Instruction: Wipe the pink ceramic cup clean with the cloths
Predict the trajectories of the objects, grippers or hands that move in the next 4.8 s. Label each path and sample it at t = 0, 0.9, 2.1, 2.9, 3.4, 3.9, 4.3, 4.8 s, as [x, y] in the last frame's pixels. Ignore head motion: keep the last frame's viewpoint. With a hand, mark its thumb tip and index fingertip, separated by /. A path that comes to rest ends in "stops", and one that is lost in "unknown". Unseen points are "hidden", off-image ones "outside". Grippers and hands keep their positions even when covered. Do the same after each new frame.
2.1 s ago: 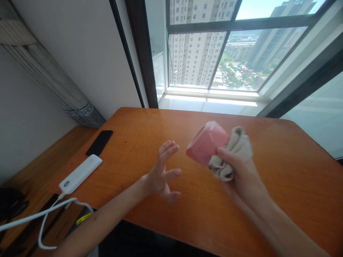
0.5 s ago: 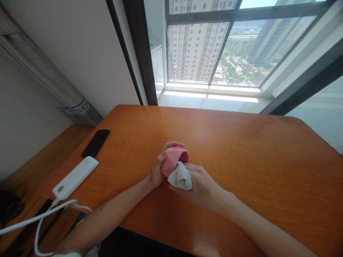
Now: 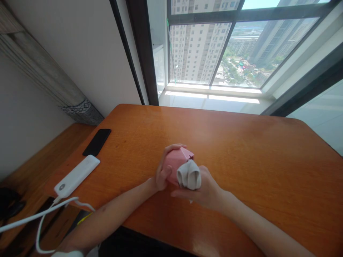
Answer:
pink ceramic cup: [177, 163] [178, 165] [176, 158] [175, 160] [177, 156] [175, 157] [173, 158] [176, 163]
light grey cloth: [189, 176] [183, 186] [183, 181] [187, 188] [215, 156] [187, 167] [194, 176] [200, 172]
left hand: [169, 169]/[178, 148] [167, 162]/[184, 152] [168, 149]/[180, 144] [168, 161]/[175, 145] [168, 141]/[184, 146] unknown
right hand: [170, 192]/[185, 188] [180, 186]/[185, 195] [185, 175]/[175, 171] [181, 183]/[178, 188] [214, 154]/[215, 137] [197, 175]/[174, 164] [194, 185]/[187, 178] [197, 179]/[189, 171]

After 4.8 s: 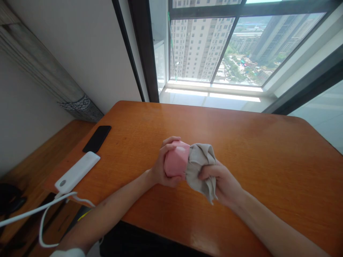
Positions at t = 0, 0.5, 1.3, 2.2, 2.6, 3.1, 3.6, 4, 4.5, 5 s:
pink ceramic cup: [177, 159] [177, 157] [183, 168] [177, 156] [177, 150] [183, 150] [186, 161] [182, 162] [179, 157] [178, 159]
light grey cloth: [202, 168] [197, 175] [207, 177] [189, 181] [226, 140] [195, 165] [201, 158] [199, 162] [189, 167] [181, 183]
left hand: [182, 179]/[175, 147] [171, 142]/[186, 147] [173, 170]/[170, 153] [171, 145]/[182, 142] [169, 137]/[182, 142] [176, 156]/[180, 137] [188, 181]/[191, 151] [186, 181]/[184, 145] [181, 169]/[182, 142] [173, 160]/[185, 145]
right hand: [199, 176]/[190, 167] [196, 168]/[181, 168] [198, 167]/[183, 170] [189, 174]/[179, 167] [207, 149]/[210, 145] [187, 166]/[187, 165] [197, 152]/[194, 149] [188, 166]/[186, 157] [175, 183]/[179, 176] [183, 176]/[180, 184]

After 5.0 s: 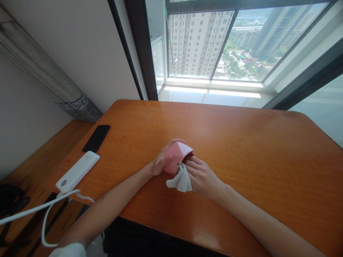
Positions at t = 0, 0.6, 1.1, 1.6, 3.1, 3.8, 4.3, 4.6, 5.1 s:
pink ceramic cup: [177, 156] [180, 159] [177, 156] [179, 160] hidden [181, 168] [190, 166] [182, 173] [191, 168]
light grey cloth: [181, 180] [198, 159] [180, 177] [197, 161] [184, 177] [193, 171] [204, 157] [191, 171] [204, 158]
left hand: [172, 157]/[184, 143] [182, 181]/[183, 151] [166, 147]/[183, 141] [180, 182]/[182, 146] [185, 172]/[186, 153] [194, 180]/[192, 170] [195, 187]/[191, 148] [195, 189]/[195, 172] [193, 195]/[191, 146]
right hand: [182, 173]/[180, 181] [184, 165]/[182, 152] [182, 173]/[186, 185] [178, 172]/[182, 167] [182, 171]/[174, 156] [189, 169]/[183, 159] [193, 157]/[190, 142] [187, 170]/[182, 160] [195, 156]/[191, 142]

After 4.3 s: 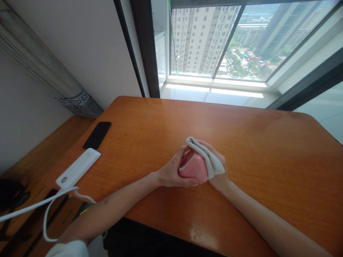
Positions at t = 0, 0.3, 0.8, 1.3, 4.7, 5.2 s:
pink ceramic cup: [193, 166] [184, 173] [194, 168] [188, 170] [191, 162] [185, 168]
light grey cloth: [208, 158] [195, 172] [209, 158] [204, 168] [221, 145] [200, 169]
left hand: [198, 188]/[195, 148] [198, 190]/[198, 173] [196, 195]/[194, 146] [194, 189]/[193, 147] [190, 175]/[194, 147] [193, 178]/[194, 159]
right hand: [196, 157]/[194, 142] [191, 171]/[187, 160] [199, 156]/[196, 142] [198, 162]/[195, 146] [221, 150]/[220, 144] [194, 178]/[191, 154]

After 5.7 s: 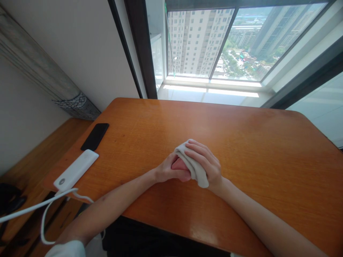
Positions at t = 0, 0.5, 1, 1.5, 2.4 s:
light grey cloth: [194, 165] [199, 158] [192, 167] [198, 160] [194, 166]
left hand: [191, 178]/[191, 164] [191, 180]/[192, 147] unknown
right hand: [191, 169]/[187, 152] [192, 159]/[192, 144] [188, 172]/[183, 167] [191, 162]/[191, 144] [192, 167]/[189, 153]

